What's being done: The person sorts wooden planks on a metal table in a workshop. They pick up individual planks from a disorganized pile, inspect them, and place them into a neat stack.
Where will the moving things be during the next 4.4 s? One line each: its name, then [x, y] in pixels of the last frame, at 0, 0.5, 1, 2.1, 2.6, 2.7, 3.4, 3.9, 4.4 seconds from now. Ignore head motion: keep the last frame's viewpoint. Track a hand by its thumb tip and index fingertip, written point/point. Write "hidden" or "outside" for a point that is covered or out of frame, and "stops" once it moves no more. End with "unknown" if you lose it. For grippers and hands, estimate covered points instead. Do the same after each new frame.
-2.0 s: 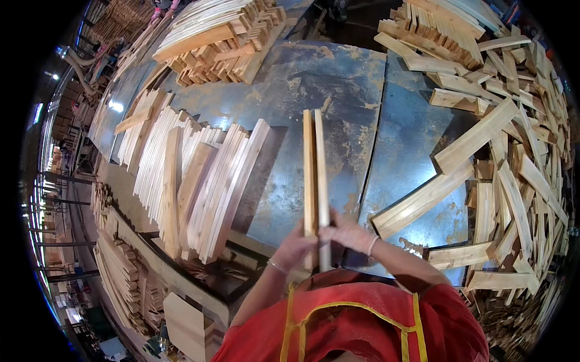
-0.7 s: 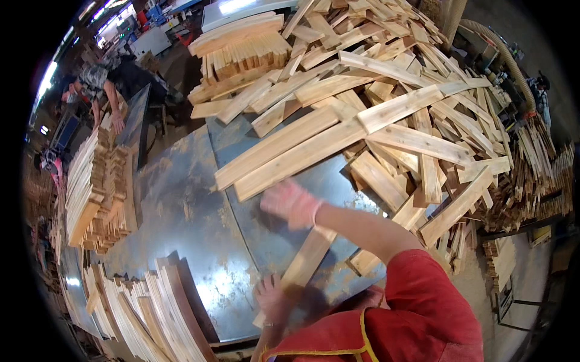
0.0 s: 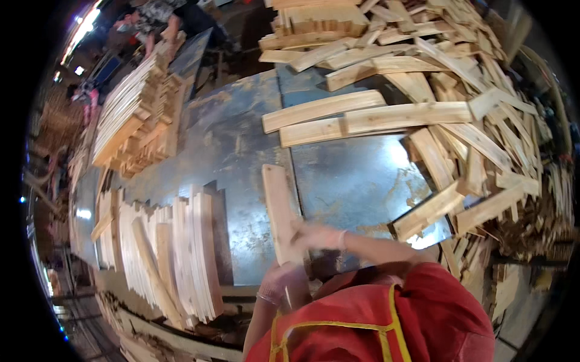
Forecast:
smooth tan plank: [284, 222] [215, 222] hidden hidden hidden hidden hidden hidden hidden
light pine plank: [428, 210] [428, 210] [428, 210] [276, 212] [214, 232] [210, 233] hidden hidden hidden
tan pine plank: [489, 208] [489, 208] [480, 203] [289, 214] [223, 231] [218, 232] hidden hidden hidden
knotty pale plank: [476, 145] [476, 145] [476, 145] [476, 145] [476, 145] [476, 145] [337, 115] [285, 166] [223, 239]
left hand: [287, 268]/[290, 262] [213, 269]/[201, 261] [340, 149]/[341, 113] [296, 266]/[280, 259] [224, 274]/[211, 266] [223, 271]/[206, 263] [323, 245]/[306, 224] [307, 228]/[294, 214] [227, 273]/[206, 261]
right hand: [298, 242]/[297, 228] [443, 195]/[449, 185] [487, 197]/[487, 200] [288, 245]/[289, 238] [370, 196]/[370, 200] [392, 165]/[392, 164] [373, 153]/[380, 128] [307, 241]/[321, 213] [416, 180]/[422, 178]

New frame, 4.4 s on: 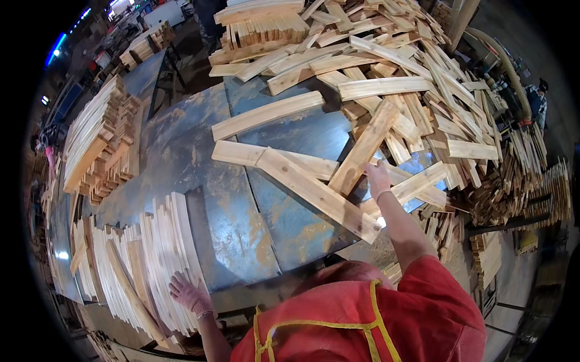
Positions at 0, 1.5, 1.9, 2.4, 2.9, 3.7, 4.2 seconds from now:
pale wooden plank: [275, 159] [275, 159] [275, 159] [269, 154] [250, 195] [213, 255] [210, 267]
knotty pale plank: [188, 244] [194, 256] hidden hidden hidden hidden hidden
plank with a dark knot: [317, 195] [228, 222] [195, 253] [193, 248] [193, 248] hidden hidden
golden brown plank: [364, 148] [301, 171] [241, 234] [199, 246] [199, 246] hidden hidden
light knotted plank: [405, 190] [405, 190] [405, 190] [405, 190] [397, 195] [203, 262] [198, 275]
left hand: [197, 280]/[175, 270] [261, 260]/[245, 245] [226, 278]/[215, 268] [208, 273]/[187, 266] [279, 235]/[247, 225] [227, 307]/[222, 305] [207, 326]/[216, 320]
right hand: [364, 164]/[371, 162] [300, 174]/[297, 162] [240, 235]/[244, 225] [283, 180]/[280, 156] [403, 212]/[393, 188] [213, 258]/[223, 253] [218, 246]/[223, 240]

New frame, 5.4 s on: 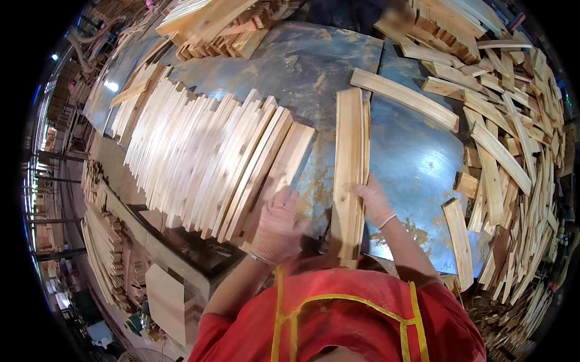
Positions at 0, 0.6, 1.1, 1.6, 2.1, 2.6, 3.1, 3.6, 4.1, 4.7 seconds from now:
long tan plank: hidden [210, 140] [199, 165] [198, 170] [204, 167] [369, 153] [501, 169] [513, 154] hidden hidden
yellowish wooden plank: hidden hidden hidden hidden hidden [480, 165] [480, 165] [480, 165] [477, 178] [400, 192]
whitish wooden plank: hidden hidden hidden hidden hidden hidden hidden hidden [529, 266] [518, 281]
left hand: [306, 222]/[294, 193] [206, 183]/[193, 162] [234, 191]/[220, 170] [216, 199]/[205, 182] [216, 182]/[210, 179] [374, 167]/[372, 160] [402, 219]/[397, 206] [409, 238]/[404, 229] [400, 245]/[396, 232] [373, 229]/[369, 201]
right hand: [349, 186]/[350, 175] [294, 178]/[305, 155] [269, 177]/[275, 162] [384, 181]/[386, 166] [385, 202]/[384, 187] [352, 236]/[347, 223] [428, 202]/[429, 184] [485, 195]/[496, 178] [456, 202]/[462, 197] [513, 270]/[511, 279]

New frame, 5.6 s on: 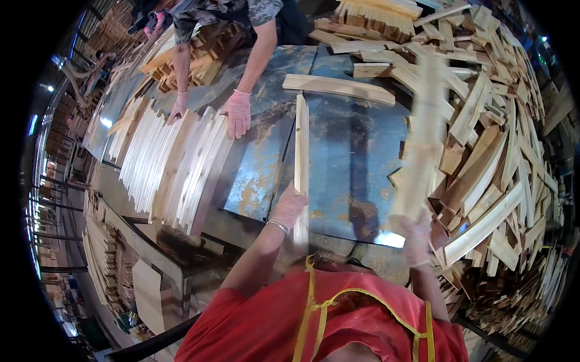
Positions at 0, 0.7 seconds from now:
left hand: [307, 199]/[308, 183] [292, 196]/[284, 182]
right hand: [401, 219]/[411, 206] [469, 214]/[479, 221]

